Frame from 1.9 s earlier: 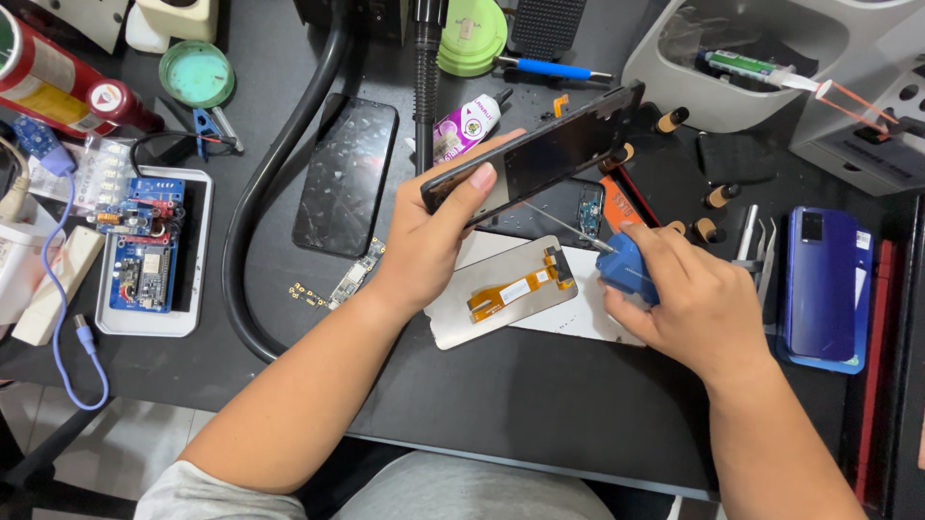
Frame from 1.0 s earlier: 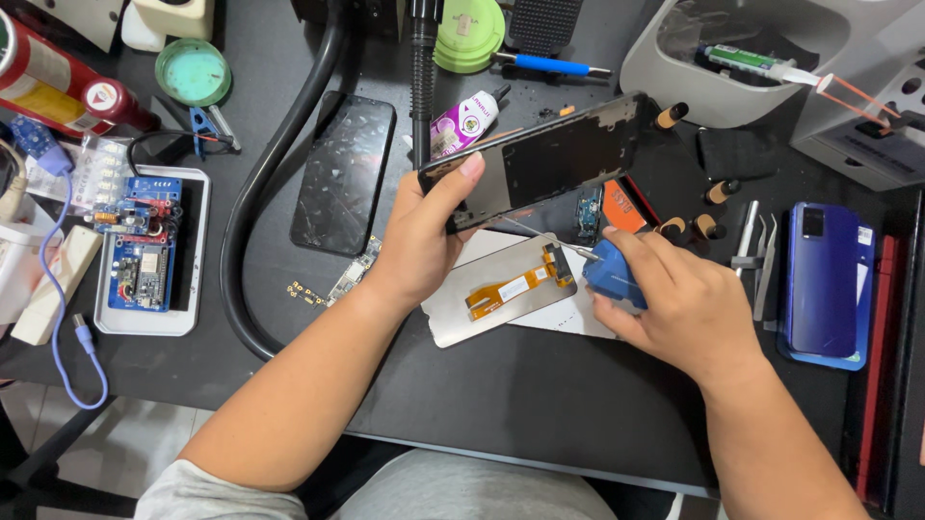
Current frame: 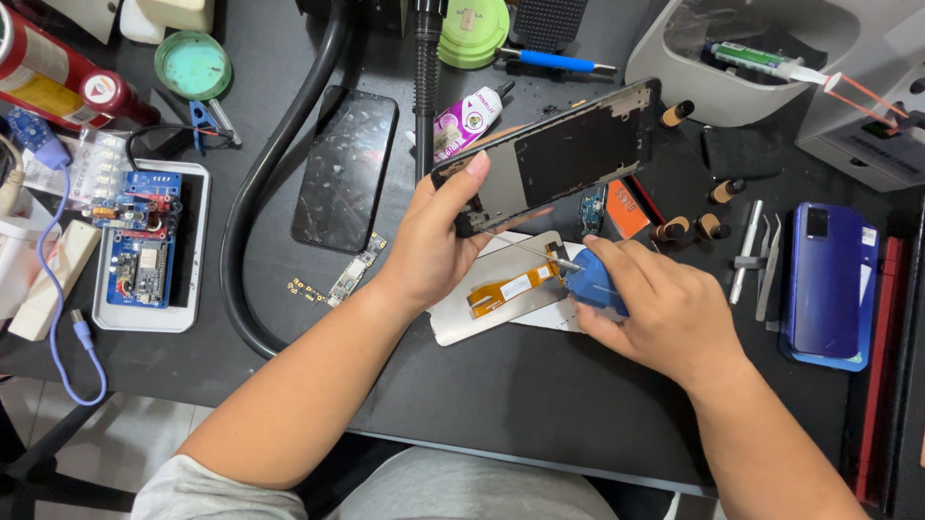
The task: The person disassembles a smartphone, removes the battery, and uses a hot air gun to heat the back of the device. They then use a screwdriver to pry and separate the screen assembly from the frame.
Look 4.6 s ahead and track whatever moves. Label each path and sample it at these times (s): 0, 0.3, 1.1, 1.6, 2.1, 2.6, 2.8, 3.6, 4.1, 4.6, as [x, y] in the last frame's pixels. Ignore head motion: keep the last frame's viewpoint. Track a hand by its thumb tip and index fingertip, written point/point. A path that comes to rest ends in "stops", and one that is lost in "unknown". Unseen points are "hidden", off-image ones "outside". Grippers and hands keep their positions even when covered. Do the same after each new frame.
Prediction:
black smartphone frame: [546, 157] [546, 153] [534, 177] [538, 199] [541, 201] [550, 201] [552, 204] [565, 209] [547, 196] [450, 172]
blue electric screwdriver-like tool with thin metal shaft: [600, 283] [593, 286] [683, 263] [676, 276] [662, 278] [647, 278] [640, 280] [625, 285] [692, 267] [649, 295]
left hand: [478, 157]/[524, 139] [475, 157]/[523, 128] [487, 163]/[517, 152] [501, 173]/[521, 166] [502, 177]/[524, 171] [506, 177]/[531, 170] [504, 178]/[528, 182] [519, 185]/[546, 180] [501, 210]/[517, 172] [426, 138]/[476, 115]
right hand: [580, 303]/[594, 242] [574, 305]/[587, 244] [662, 273]/[677, 217] [652, 289]/[665, 232] [639, 295]/[652, 237] [627, 295]/[643, 239] [622, 297]/[640, 245] [601, 305]/[623, 248] [656, 261]/[701, 220] [625, 296]/[648, 250]

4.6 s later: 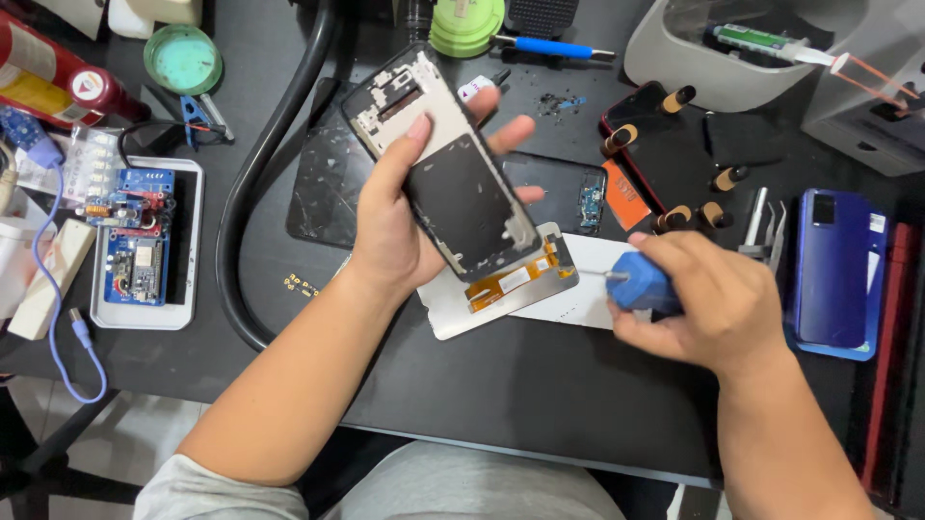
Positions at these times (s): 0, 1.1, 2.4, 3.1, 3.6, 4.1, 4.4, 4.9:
black smartphone frame: [441, 162] [390, 154] [383, 160] [412, 152] [405, 146] stops
blue electric screwdriver-like tool with thin metal shaft: [646, 285] [577, 308] [550, 317] [612, 284] [596, 290] [581, 296] [585, 294] [601, 285]
left hand: [415, 127]/[466, 103] [243, 162]/[410, 108] [238, 176]/[401, 105] [302, 129]/[433, 77] [300, 143]/[421, 91] [292, 142]/[409, 83] [293, 144]/[409, 78] [299, 129]/[421, 73]
right hand: [623, 287]/[645, 238] [558, 327]/[569, 272] [529, 343]/[545, 285] [586, 303]/[609, 243] [576, 308]/[594, 253] [565, 318]/[576, 260] [569, 317]/[580, 258] [580, 303]/[601, 250]

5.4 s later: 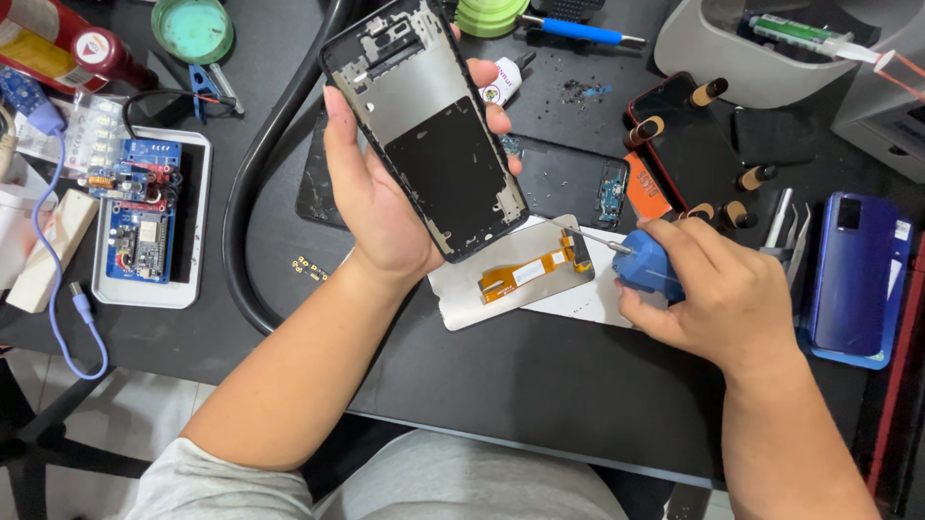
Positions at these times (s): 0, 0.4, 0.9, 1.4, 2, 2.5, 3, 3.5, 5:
black smartphone frame: [425, 130] [425, 131] [427, 131] [429, 133] [452, 141] [495, 165] [493, 164] [489, 160] [508, 181]
blue electric screwdriver-like tool with thin metal shaft: [650, 266] [646, 266] [642, 268] [635, 275] [633, 279] [644, 271] [642, 277] [639, 286] [669, 260]
left hand: [322, 91]/[452, 46] [324, 88]/[453, 46] [332, 90]/[455, 52] [330, 91]/[455, 58] [375, 88]/[488, 59] [455, 92]/[540, 113] [454, 89]/[536, 106] [448, 86]/[534, 104] [481, 117]/[557, 133]
right hand: [627, 277]/[649, 227] [625, 281]/[646, 227] [623, 282]/[642, 231] [613, 289]/[629, 240] [609, 295]/[632, 238] [624, 285]/[643, 232] [623, 290]/[638, 238] [621, 301]/[632, 251] [645, 272]/[664, 227]

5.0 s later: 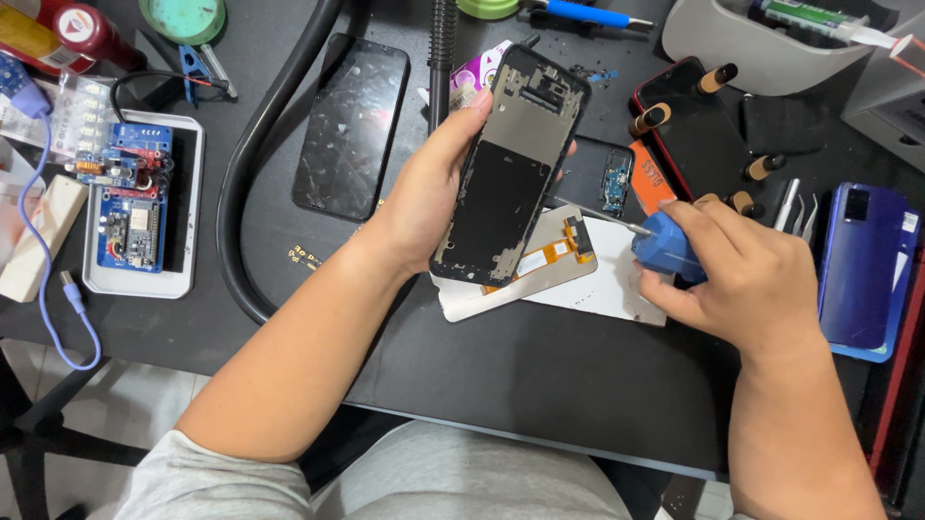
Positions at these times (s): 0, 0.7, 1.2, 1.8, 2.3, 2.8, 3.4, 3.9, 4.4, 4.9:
black smartphone frame: [509, 166] [509, 160] [505, 156] [572, 213] [531, 246] stops
blue electric screwdriver-like tool with thin metal shaft: [672, 247] [654, 263] [651, 267] [697, 263] [692, 229] [657, 216] [670, 216] [679, 211] stops
left hand: [481, 99]/[559, 116] [478, 95]/[555, 108] [468, 81]/[552, 94] [586, 262]/[595, 153] [579, 248]/[581, 175] [548, 182]/[537, 173] [548, 192]/[532, 195] [547, 202]/[534, 198] [544, 208]/[532, 204] [542, 209]/[530, 209]
right hand: [647, 260]/[668, 213] [632, 275]/[653, 225] [629, 280]/[646, 226] [662, 259]/[701, 213] [658, 245]/[694, 193] [630, 232]/[662, 179] [649, 223]/[678, 176] [668, 209]/[699, 175] [683, 197]/[706, 175] [693, 190]/[712, 177]

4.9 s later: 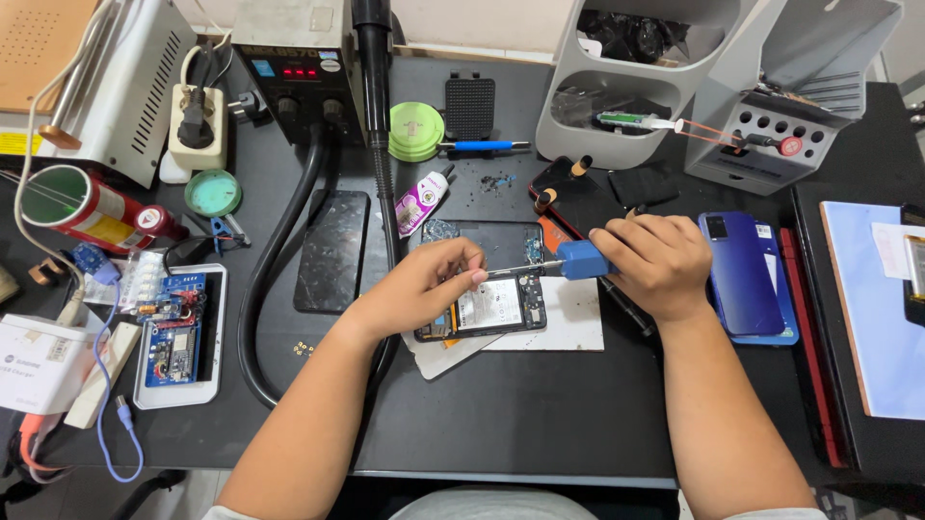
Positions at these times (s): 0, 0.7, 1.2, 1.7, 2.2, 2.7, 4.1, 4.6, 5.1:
blue electric screwdriver-like tool with thin metal shaft: [585, 260] [583, 260] [585, 261] [586, 262] [587, 258] [586, 254] [463, 262] stops
left hand: [483, 278]/[476, 280] [493, 278]/[477, 267] [490, 278]/[473, 274] [488, 280]/[470, 277] [485, 274]/[473, 269] [478, 261]/[476, 246] [477, 283]/[502, 250] [470, 291]/[502, 259] [466, 278]/[498, 256]
right hand: [591, 243]/[596, 232] [570, 257]/[589, 233] [573, 258]/[590, 234] [583, 254]/[595, 234] [588, 244]/[598, 231] [574, 255]/[595, 229] [570, 252]/[579, 226] [572, 261]/[568, 261] [572, 264]/[566, 260]

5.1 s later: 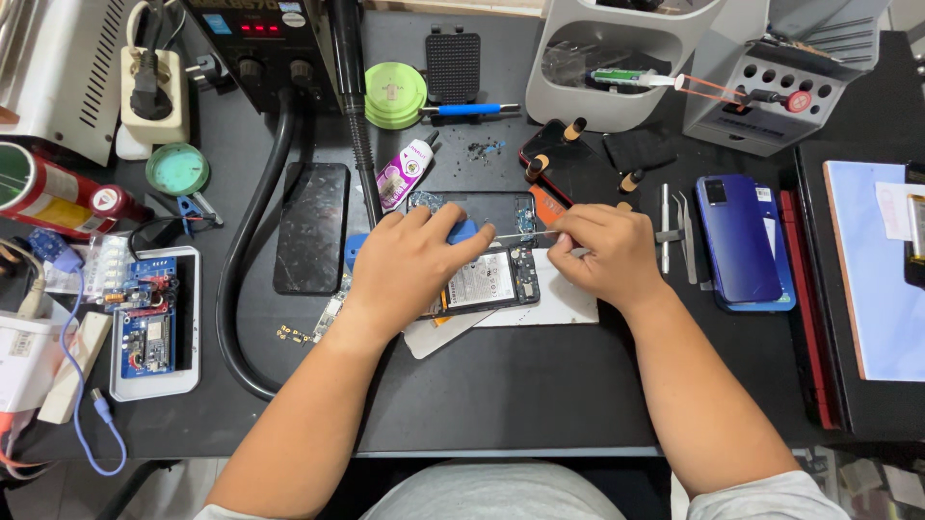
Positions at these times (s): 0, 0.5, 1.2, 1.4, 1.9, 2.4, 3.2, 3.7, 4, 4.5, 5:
blue electric screwdriver-like tool with thin metal shaft: [451, 238] [447, 235] [444, 235] [438, 233] [443, 235] [444, 235] [451, 236] [439, 231] [429, 222] [409, 206] [442, 228]
left hand: [454, 254]/[488, 230] [449, 254]/[484, 231] [451, 261]/[483, 230] [445, 266]/[477, 229] [448, 260]/[481, 232] [449, 254]/[482, 231] [453, 253]/[489, 229] [443, 257]/[479, 226] [444, 254]/[468, 210] [430, 219]/[427, 172] [461, 247]/[437, 183]
right hand: [565, 236]/[559, 232] [558, 234]/[565, 239] [566, 230]/[571, 234] [570, 232]/[561, 213] [559, 235]/[561, 233] [568, 233]/[568, 234] [571, 231]/[574, 232] [573, 217]/[573, 207] [581, 209]/[605, 230] [555, 210]/[592, 205] [519, 280]/[569, 214]

